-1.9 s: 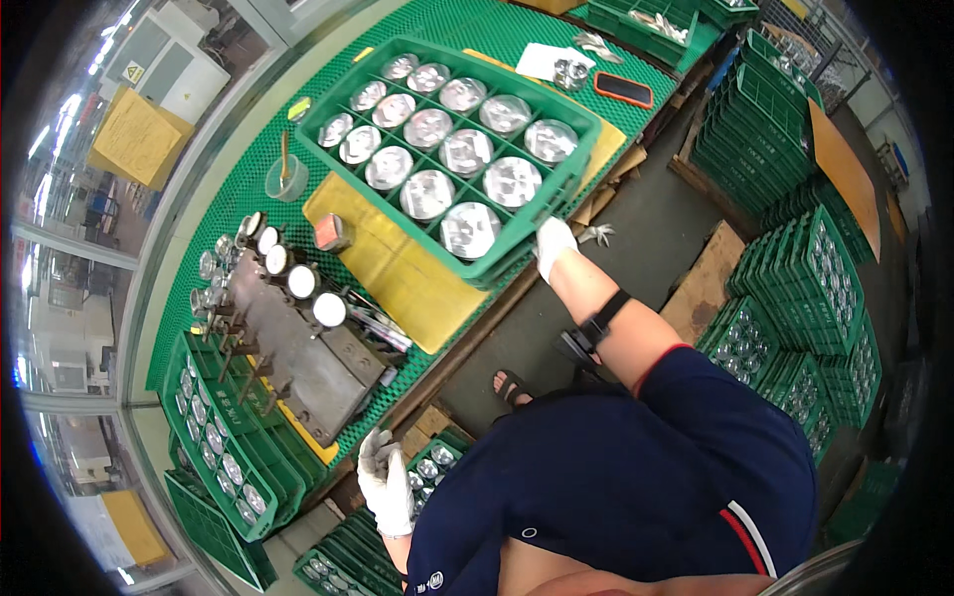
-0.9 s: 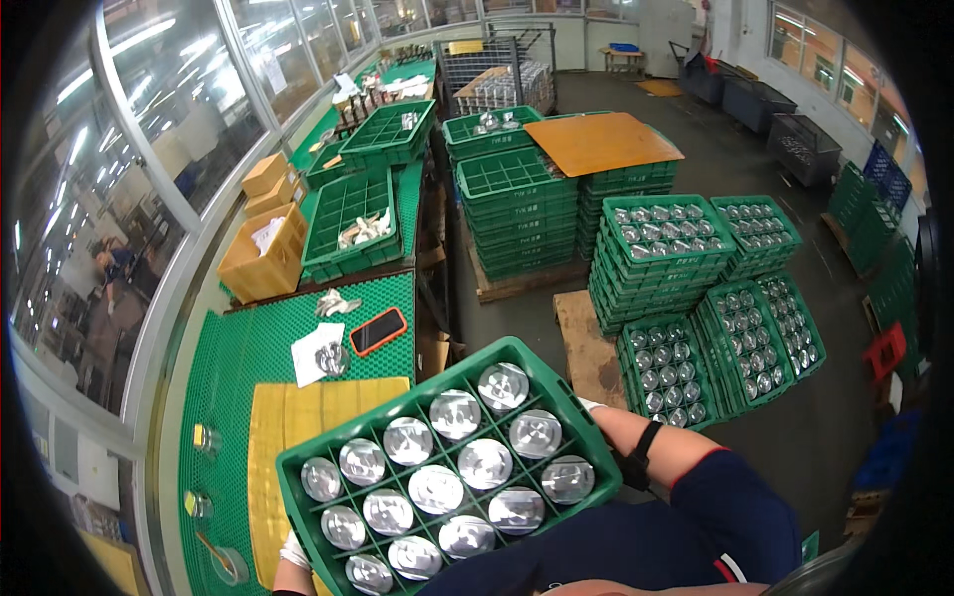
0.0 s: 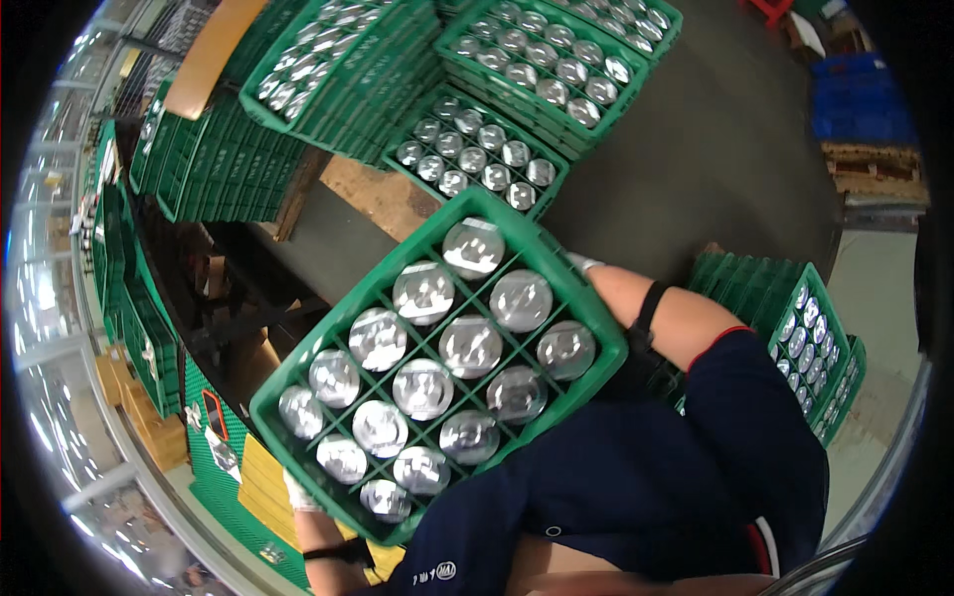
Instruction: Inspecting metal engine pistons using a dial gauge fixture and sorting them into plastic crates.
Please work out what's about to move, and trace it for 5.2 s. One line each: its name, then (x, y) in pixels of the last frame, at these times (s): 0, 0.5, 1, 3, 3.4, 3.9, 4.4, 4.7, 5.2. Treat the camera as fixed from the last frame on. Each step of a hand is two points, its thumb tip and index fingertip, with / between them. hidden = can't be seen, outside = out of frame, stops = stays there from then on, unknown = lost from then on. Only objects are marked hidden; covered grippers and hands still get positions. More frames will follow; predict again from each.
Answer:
green crate full of pistons: (432, 372) (610, 225) (592, 230) (450, 163) (450, 163) (450, 163) hidden hidden hidden
left hand: (284, 384)/(311, 383) (378, 175)/(396, 192) (488, 136)/(493, 155) (547, 429)/(526, 435) (571, 485)/(557, 492) (608, 533)/(605, 534) (651, 523)/(659, 516) (661, 559)/(671, 558) outside
right hand: (531, 225)/(517, 230) (697, 293)/(686, 294) (630, 329)/(619, 329) (677, 197)/(678, 200) (550, 190)/(558, 194) (464, 524)/(458, 518) outside outside outside

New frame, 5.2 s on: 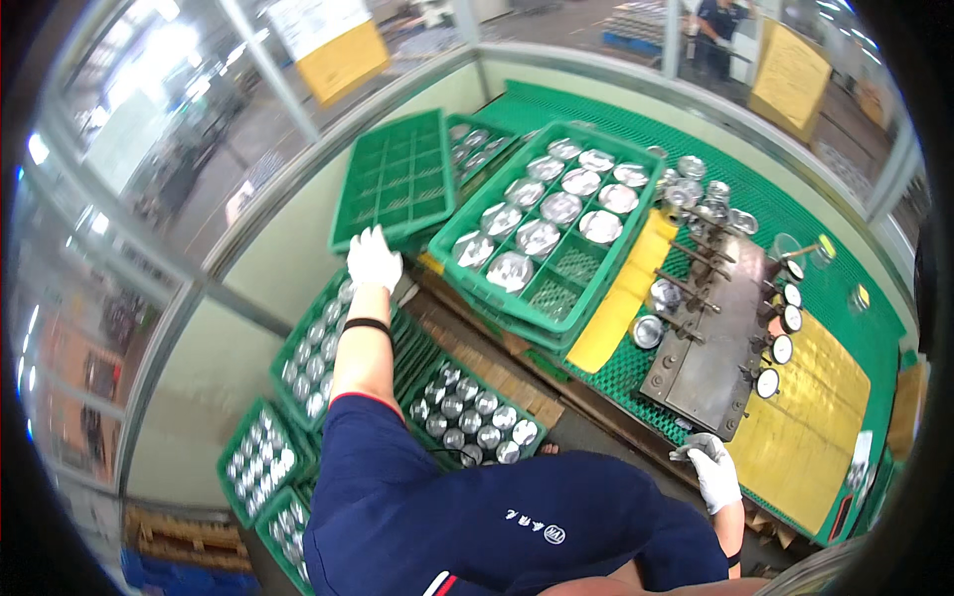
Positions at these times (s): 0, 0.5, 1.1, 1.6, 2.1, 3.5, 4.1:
green divided plastic crate: (396, 179) (394, 168) (450, 241) (530, 270) (779, 305) (806, 421) (815, 415)
left hand: (395, 252)/(376, 228) (389, 204)/(385, 198) (379, 295)/(369, 265) (384, 350)/(383, 326) (538, 396)/(563, 368) (466, 265)/(467, 238) (455, 289)/(468, 229)
right hand: (690, 453)/(688, 443) (658, 454)/(661, 446) (616, 383)/(624, 356) (612, 356)/(628, 316) (813, 467)/(849, 403) (820, 512)/(832, 513) (766, 499)/(787, 519)

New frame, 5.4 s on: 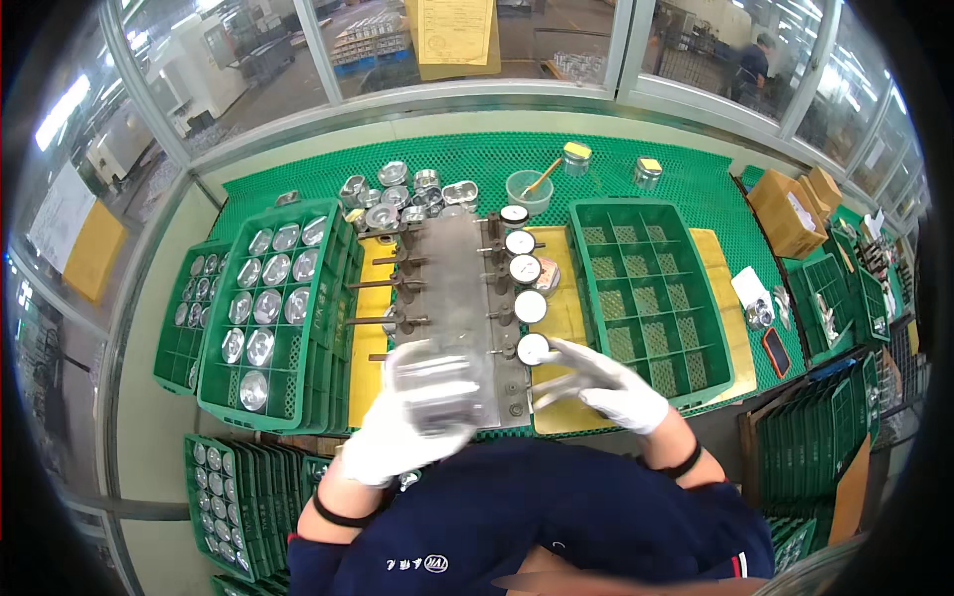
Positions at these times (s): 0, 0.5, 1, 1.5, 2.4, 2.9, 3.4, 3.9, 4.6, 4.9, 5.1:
silver metal piston: (437, 390) (495, 407) (461, 418) (459, 400) (472, 392) (462, 355) (463, 344) (465, 343) (664, 355) stops
left hand: (455, 429)/(432, 364) outside/(271, 578) (242, 570)/(211, 559) (356, 452)/(350, 412) (471, 418)/(470, 354) (464, 374)/(459, 322) (461, 364)/(458, 311) (464, 363)/(459, 310) (261, 385)/(247, 351) (269, 397)/(251, 351) (266, 381)/(252, 351)
right hand: (593, 386)/(571, 341) (535, 379)/(471, 372) (495, 399)/(453, 384) (482, 379)/(456, 368) (528, 389)/(522, 378) (475, 403)/(492, 365) (476, 398)/(493, 356) (476, 396)/(496, 356) (665, 355)/(685, 332) (657, 358)/(671, 337) (650, 360)/(667, 337)

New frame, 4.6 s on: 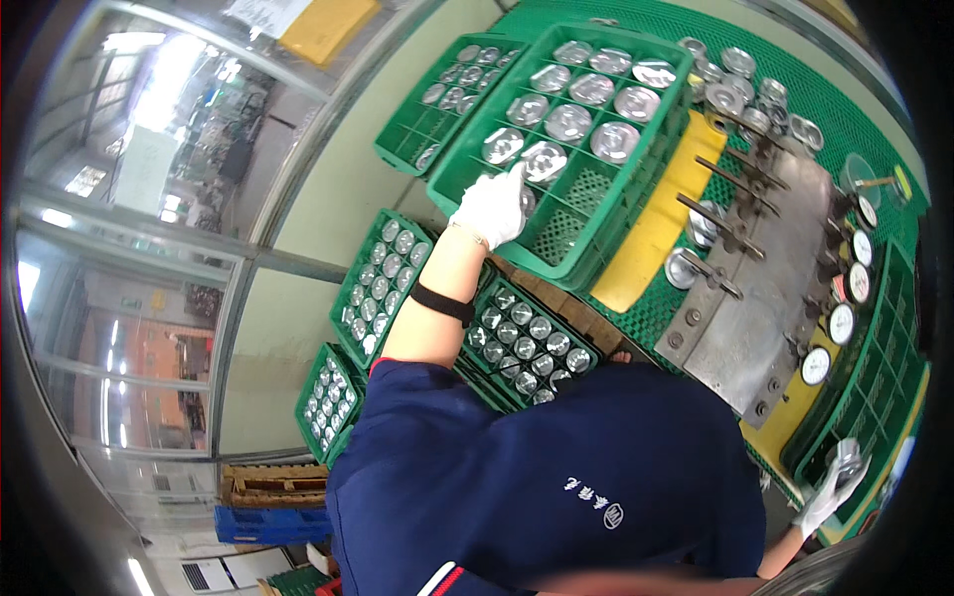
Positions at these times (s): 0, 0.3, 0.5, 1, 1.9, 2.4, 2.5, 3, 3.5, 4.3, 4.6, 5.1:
silver metal piston: (845, 459) (835, 447) (834, 452) (828, 451) stops
silver metal piston: (522, 201) (522, 201) (517, 204) (510, 204) (772, 357) (787, 328) (788, 326) (791, 327) (792, 331) (792, 331) (791, 330) (785, 362)
left hand: (517, 207)/(519, 162) (516, 221)/(519, 163) (520, 202)/(519, 163) (516, 217)/(510, 169) (727, 357)/(785, 333) (750, 333)/(787, 286) (750, 329)/(789, 281) (749, 328)/(786, 277) (757, 340)/(791, 276) (753, 336)/(791, 281) (753, 336)/(790, 281) (753, 365)/(800, 305)
right hand: (845, 460)/(866, 456) (835, 449)/(854, 443) (830, 445)/(852, 439) (832, 446)/(842, 440) (797, 396)/(805, 369) (735, 386)/(774, 339) (734, 387)/(762, 347) (736, 384)/(773, 340) (755, 374)/(774, 339) (744, 379)/(770, 338) (743, 380)/(770, 339) (748, 390)/(772, 344)

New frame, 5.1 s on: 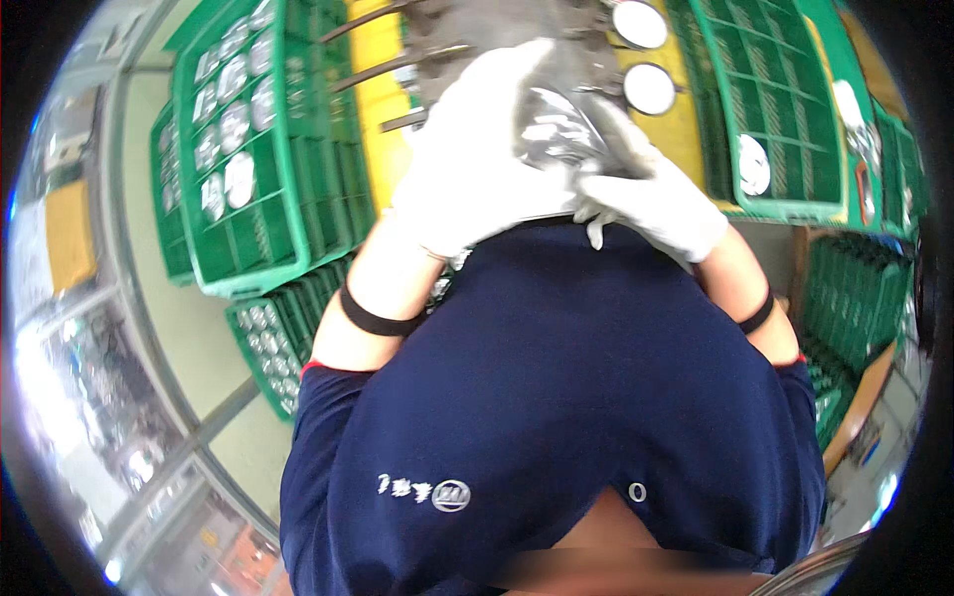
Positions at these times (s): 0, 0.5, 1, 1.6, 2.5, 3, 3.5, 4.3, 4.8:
silver metal piston: (560, 137) (813, 148) (801, 161) (788, 169) stops
silver metal piston: (240, 179) (240, 179) (252, 164) (245, 206) (543, 110) (542, 88) (544, 90) (546, 89) (577, 149)
left hand: (559, 160)/(547, 50) (243, 184)/(214, 159) (268, 187)/(231, 139) (285, 225)/(256, 196) (548, 142)/(535, 56) (537, 123)/(531, 35) (537, 125)/(533, 38) (540, 120)/(532, 37) (582, 195)/(569, 63)
right hand: (584, 187)/(580, 112) (831, 149)/(831, 132) (793, 156)/(809, 134) (791, 137)/(781, 114) (570, 181)/(573, 119) (570, 176)/(580, 105) (569, 177)/(582, 106) (571, 180)/(579, 107) (602, 155)/(581, 108)

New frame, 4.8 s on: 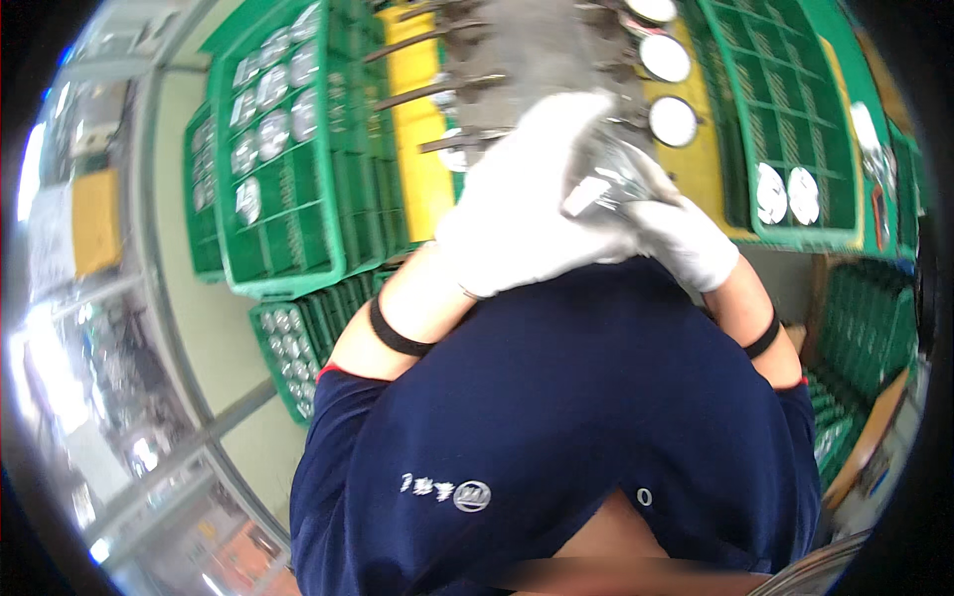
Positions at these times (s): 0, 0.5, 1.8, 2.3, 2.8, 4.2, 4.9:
silver metal piston: (607, 179) (808, 264) (856, 257) (842, 201) stops
silver metal piston: (247, 200) hidden (194, 223) (504, 192) (582, 183) (572, 126) (571, 116)
left hand: (610, 222)/(602, 99) (289, 100)/(300, 76) (179, 240)/(184, 199) (547, 234)/(466, 141) (612, 249)/(552, 106) (571, 158)/(564, 78) (574, 146)/(560, 66)
right hand: (630, 186)/(612, 139) (822, 244)/(733, 193) (864, 248)/(871, 238) (826, 191)/(855, 187) (805, 179)/(820, 155) (602, 205)/(610, 146) (599, 203)/(610, 137)

